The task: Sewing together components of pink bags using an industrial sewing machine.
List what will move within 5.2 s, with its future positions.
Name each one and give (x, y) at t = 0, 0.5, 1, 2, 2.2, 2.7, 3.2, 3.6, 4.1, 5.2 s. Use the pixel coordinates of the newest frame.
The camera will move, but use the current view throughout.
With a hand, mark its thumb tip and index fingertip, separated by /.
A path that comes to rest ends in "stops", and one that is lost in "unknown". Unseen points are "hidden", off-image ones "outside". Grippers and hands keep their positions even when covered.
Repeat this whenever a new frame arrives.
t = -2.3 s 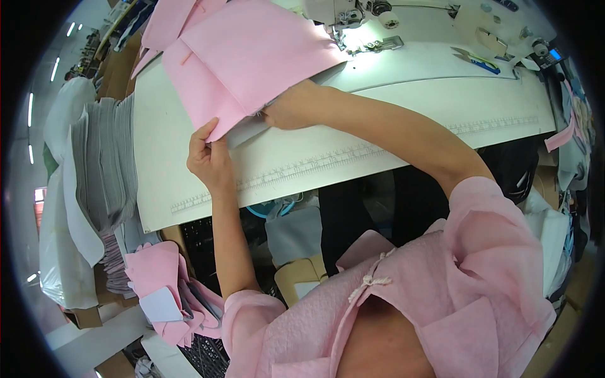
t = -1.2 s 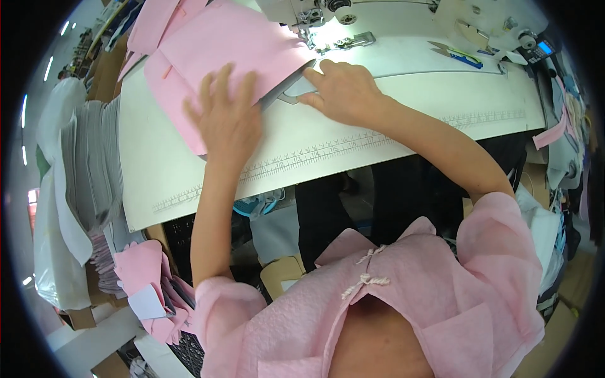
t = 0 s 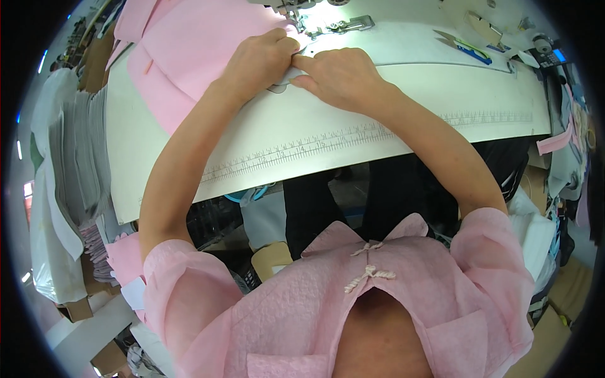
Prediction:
pink zippered bag panel with gray lining: (200, 57) (201, 52) (194, 71) (213, 121) (219, 125) (240, 119) (230, 116) (209, 99) (223, 102) (227, 112)
left hand: (288, 52)/(295, 44) (279, 53)/(286, 46) (296, 52)/(294, 49) (302, 52)/(298, 47) (299, 52)/(294, 40) (287, 120)/(292, 98) (301, 117)/(308, 99) (307, 71)/(308, 64) (302, 108)/(318, 90) (308, 121)/(321, 102)
right hand: (299, 80)/(311, 71) (305, 75)/(305, 67) (306, 65)/(311, 66) (316, 42)/(312, 38) (316, 48)/(316, 42) (325, 144)/(319, 112) (337, 159)/(328, 116) (335, 111)/(323, 77) (348, 74)/(324, 60) (334, 131)/(321, 86)

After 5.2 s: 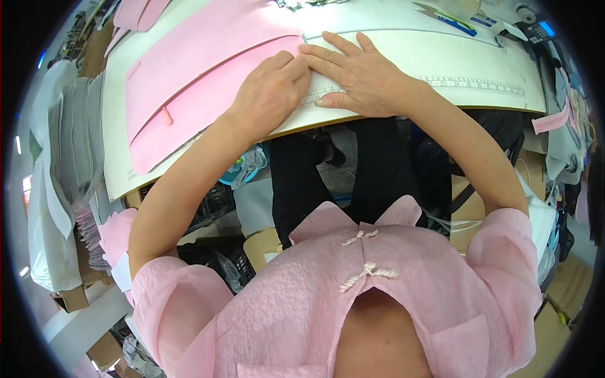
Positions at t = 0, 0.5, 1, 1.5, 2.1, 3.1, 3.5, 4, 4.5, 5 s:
pink zippered bag panel with gray lining: (214, 80) (203, 70) (183, 49) (189, 54) (190, 53) (195, 72) (185, 77) (231, 121) (251, 104) (218, 143)
left hand: (292, 88)/(305, 70) (276, 80)/(294, 61) (265, 48)/(278, 36) (264, 45)/(279, 30) (269, 44)/(280, 29) (268, 28)/(272, 21) (264, 22)/(269, 12) (295, 29)/(281, 18) (146, 81)/(150, 81) (197, 160)/(203, 153)
right hand: (318, 98)/(305, 56) (322, 102)/(308, 54) (298, 51)/(293, 28) (300, 46)/(301, 25) (298, 47)/(298, 28) (303, 21)/(305, 19) (295, 30)/(293, 21) (310, 27)/(301, 17) (377, 159)/(372, 151) (345, 97)/(335, 99)

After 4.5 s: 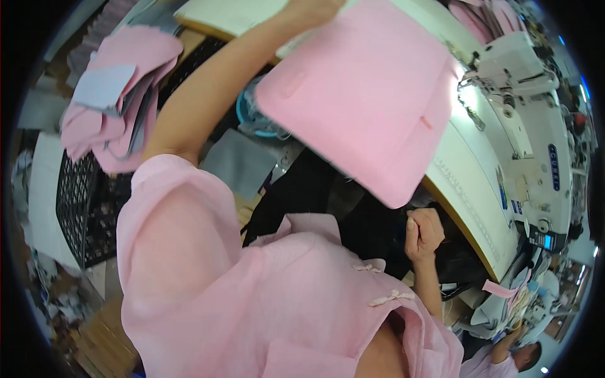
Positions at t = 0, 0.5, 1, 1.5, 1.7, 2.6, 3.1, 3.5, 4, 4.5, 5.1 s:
pink zippered bag panel with gray lining: (364, 99) (366, 100) outside outside stops
pink zippered bag panel with gray lining: (123, 62) (123, 62) (123, 62) (123, 62) (124, 59) (129, 106) (346, 112) (345, 115) (340, 69) (348, 72) (370, 66)
small pale blue sheet: (104, 86) (104, 86) (104, 86) (104, 86) (87, 81) hidden hidden hidden hidden hidden hidden
left hand: outside (309, 84)/(307, 83) (213, 108)/(224, 117) (102, 41)/(101, 44) (119, 62)/(111, 70) unknown
right hand: (409, 218)/(411, 211) (430, 169)/(416, 160) outside (416, 79)/(416, 70) (414, 81)/(413, 75) (470, 41)/outside (474, 159)/(470, 130) (459, 174)/(462, 146) (437, 89)/(430, 90) (443, 95)/(444, 90) (455, 91)/(451, 88)

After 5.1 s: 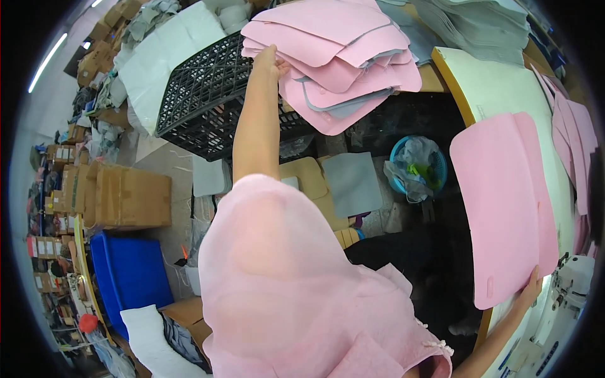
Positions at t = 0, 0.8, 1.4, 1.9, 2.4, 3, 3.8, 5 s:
pink zippered bag panel with gray lining: (503, 203) (503, 202) (501, 204) (496, 201) (495, 204) (496, 198) (491, 212) hidden
stack of pink bag panels: (326, 52) (336, 28) (332, 43) outside (321, 46) (320, 47) (337, 50) (347, 50)
left hand: (274, 43)/(274, 55) (288, 2)/(286, 2) (293, 26)/(294, 29) outside (279, 46)/(278, 46) (283, 32)/(279, 28) (318, 73)/(335, 45) (354, 69)/(363, 38)

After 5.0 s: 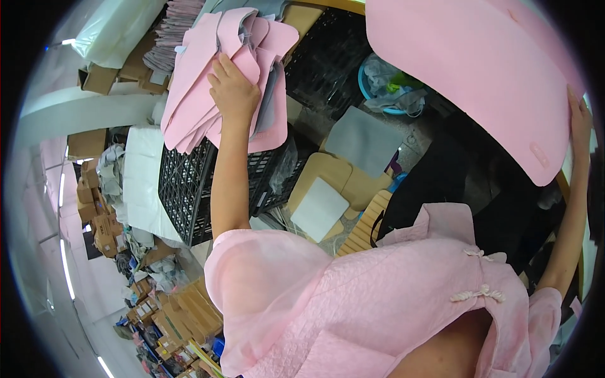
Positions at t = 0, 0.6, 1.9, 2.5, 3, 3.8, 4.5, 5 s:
pink zippered bag panel with gray lining: hidden (485, 58) (482, 52) (463, 55) (493, 57) (506, 55) stops
stack of pink bag panels: (219, 77) (165, 73) (233, 87) (222, 84) (268, 27) stops
left hand: (247, 77)/(222, 54) (145, 80)/(144, 84) (141, 51)/(137, 52) (218, 53)/(213, 42) (550, 85)/(552, 73) (548, 75)/(546, 74) (551, 77)/(543, 75) (555, 78)/(546, 72)

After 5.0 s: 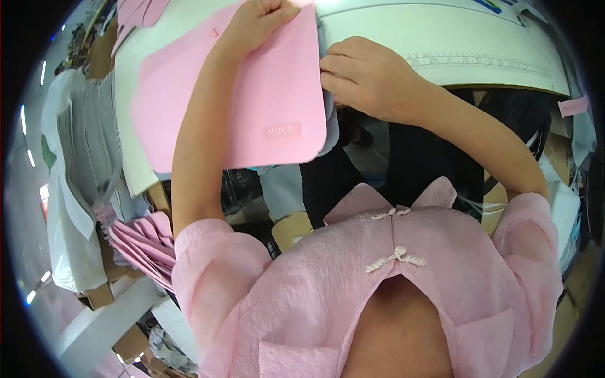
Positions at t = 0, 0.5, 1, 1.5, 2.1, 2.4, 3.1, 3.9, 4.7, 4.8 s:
pink zippered bag panel with gray lining: (236, 90) (222, 91) (225, 79) (228, 87) (243, 89) (238, 78) (234, 55) (239, 111) (260, 122) (260, 128)
left hand: (295, 11)/(287, 20) (297, 17)/(288, 24) (293, 19)/(297, 16) (307, 31)/(304, 23) (309, 13)/(302, 8) (303, 2)/outside outside (328, 85)/(324, 62) (181, 66)/(180, 58) (185, 69)/(183, 59)
right hand: (338, 93)/(327, 76) (313, 157)/(308, 149) (310, 157)/(307, 149) (330, 156)/(335, 146) (336, 40)/(325, 11) (331, 24)/(320, 1) (327, 15)/outside (300, 22)/(287, 18) (244, 49)/(240, 42) (223, 41)/(217, 29)

